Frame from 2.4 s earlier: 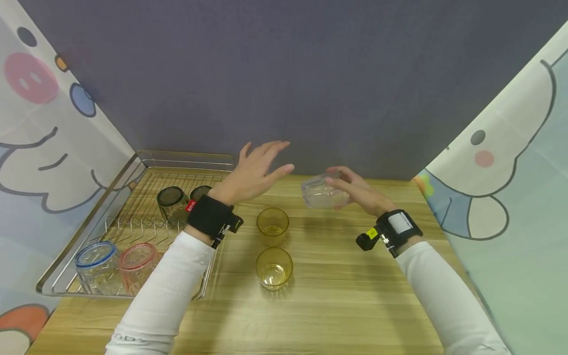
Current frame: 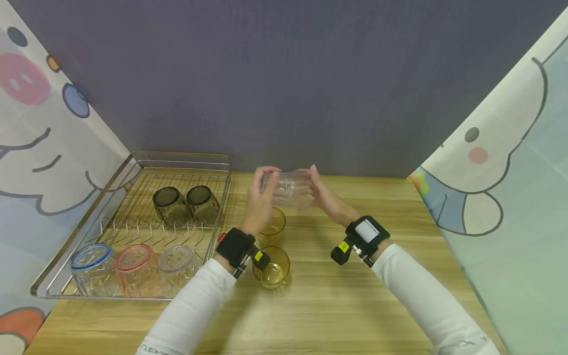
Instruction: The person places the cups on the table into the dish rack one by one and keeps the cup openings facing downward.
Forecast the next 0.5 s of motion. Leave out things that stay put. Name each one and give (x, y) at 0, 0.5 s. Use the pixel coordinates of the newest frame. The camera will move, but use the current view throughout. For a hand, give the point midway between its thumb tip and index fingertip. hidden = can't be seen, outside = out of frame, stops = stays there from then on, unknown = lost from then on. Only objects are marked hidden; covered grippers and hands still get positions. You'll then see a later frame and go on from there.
clear plastic cup: (289, 188) (262, 183)
left hand: (277, 171) (247, 165)
right hand: (302, 168) (331, 161)

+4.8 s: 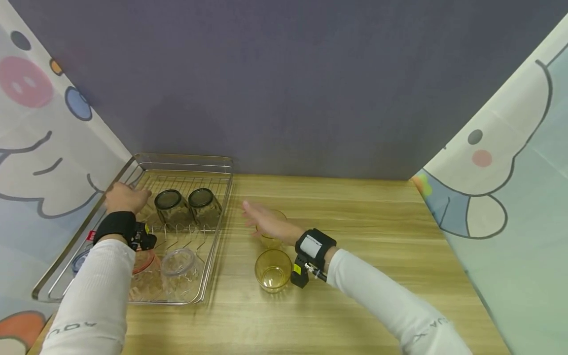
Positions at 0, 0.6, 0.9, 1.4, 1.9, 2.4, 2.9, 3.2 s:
left hand: (125, 190) (134, 196) (133, 188) (137, 185) (151, 179) (158, 186) (158, 184) (169, 178)
right hand: (237, 205) (233, 211) (230, 215) (224, 222) (223, 226) (223, 227) (224, 220) (232, 214)

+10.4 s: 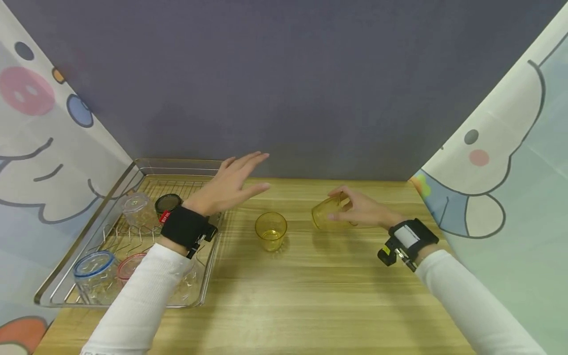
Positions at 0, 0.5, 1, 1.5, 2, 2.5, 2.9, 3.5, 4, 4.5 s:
yellow translucent cup: (330, 213) (320, 199) (305, 196) (301, 198) (296, 195) (293, 196) (295, 193) (275, 188) (228, 169) (207, 159)
left hand: (264, 170) (283, 175) (298, 189) (289, 185) (282, 178) (279, 181) (280, 177) (261, 168) (210, 148) (189, 140)
right hand: (330, 207) (323, 192) (309, 187) (302, 186) (301, 179) (300, 179) (301, 171) (327, 166) (347, 170) (347, 173)

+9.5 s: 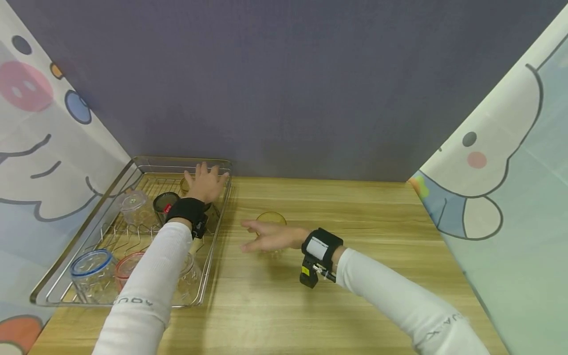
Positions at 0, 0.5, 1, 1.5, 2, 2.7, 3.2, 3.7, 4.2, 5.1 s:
left hand: (218, 169) (225, 167) (230, 179) (231, 174) (219, 180) (216, 191) (195, 181) (198, 168) (218, 172) (223, 174)
right hand: (236, 238) (247, 231) (297, 208) (332, 187) (352, 180) (366, 182) (378, 172) (331, 166) (261, 214) (260, 239)

